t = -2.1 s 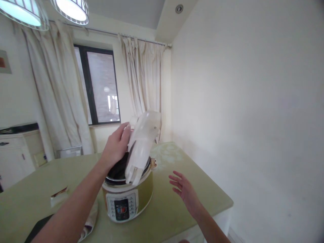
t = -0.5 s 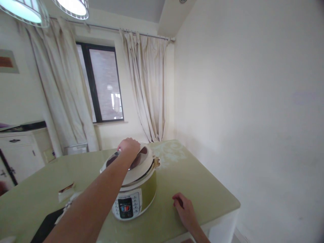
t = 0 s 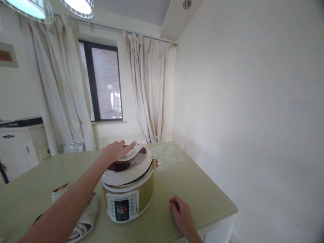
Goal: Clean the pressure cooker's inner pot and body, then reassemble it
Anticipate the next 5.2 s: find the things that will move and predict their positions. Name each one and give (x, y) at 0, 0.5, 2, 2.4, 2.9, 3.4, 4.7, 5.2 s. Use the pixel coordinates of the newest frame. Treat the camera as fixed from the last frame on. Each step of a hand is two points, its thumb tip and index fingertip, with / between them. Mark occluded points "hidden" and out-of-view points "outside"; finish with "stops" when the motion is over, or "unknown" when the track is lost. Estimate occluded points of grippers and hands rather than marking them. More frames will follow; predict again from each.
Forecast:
white and chrome pressure cooker lid: (127, 163) (145, 160) (145, 160) (145, 160) (144, 161) (144, 161) (143, 163) (143, 164)
gold and white pressure cooker body: (129, 198) (131, 195) (144, 192) stops
left hand: (131, 146)/(126, 146) (114, 191)/(100, 183) (118, 183)/(117, 175) (153, 191)/(127, 183) (153, 183)/(126, 180) (152, 183)/(127, 179) stops
right hand: (171, 204)/(169, 205) (159, 155)/(153, 156) (179, 164)/(173, 162) (144, 145)/(142, 135) (138, 153)/(139, 147) (137, 152)/(140, 146) (137, 157)/(140, 151) (136, 157)/(140, 150)

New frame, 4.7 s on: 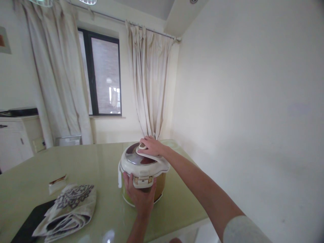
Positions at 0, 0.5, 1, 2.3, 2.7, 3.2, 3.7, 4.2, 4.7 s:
gold and white pressure cooker body: (143, 186) (143, 186) (143, 186) (142, 185) (141, 184) (142, 191) (150, 204) (152, 195) (152, 195)
cream patterned cloth: (68, 211) (68, 211) (68, 211) (68, 211) (68, 211) (68, 211) (68, 211) (69, 206) (96, 193)
left hand: (153, 178)/(130, 173) (153, 177)/(131, 173) (153, 177)/(131, 173) (153, 177)/(129, 174) (153, 177)/(128, 175) (152, 178)/(128, 174) (150, 183)/(130, 171) (98, 206)/(91, 193) (79, 187)/(79, 179)
right hand: (137, 152)/(140, 146) (136, 153)/(140, 146) (136, 152)/(140, 146) (137, 153)/(139, 148) (140, 153)/(139, 149) (136, 150)/(140, 144) (138, 151)/(143, 144) (170, 174)/(173, 162) (167, 211)/(166, 199)

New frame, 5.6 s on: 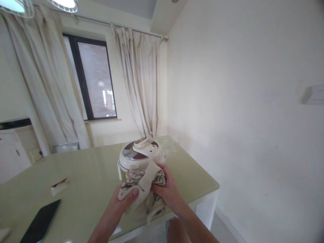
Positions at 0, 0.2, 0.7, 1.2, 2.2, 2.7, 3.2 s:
gold and white pressure cooker body: (132, 174) (132, 174) (132, 174) (132, 174) (138, 182) (139, 180) (156, 157)
cream patterned cloth: (144, 186) (144, 193) (148, 181) (155, 176) (131, 159) (166, 165) (175, 174)
left hand: (138, 188)/(139, 181) (131, 178)/(135, 178) (132, 180)/(138, 180) (150, 170)/(151, 167) (139, 177)/(125, 164) (139, 183)/(118, 171) (158, 161)/(139, 155)
right hand: (149, 188)/(154, 166) (159, 173)/(158, 160) (166, 153)/(172, 147) (164, 192)/(160, 167) (131, 171)/(137, 160) (165, 175)/(169, 167) (175, 175)/(180, 176)

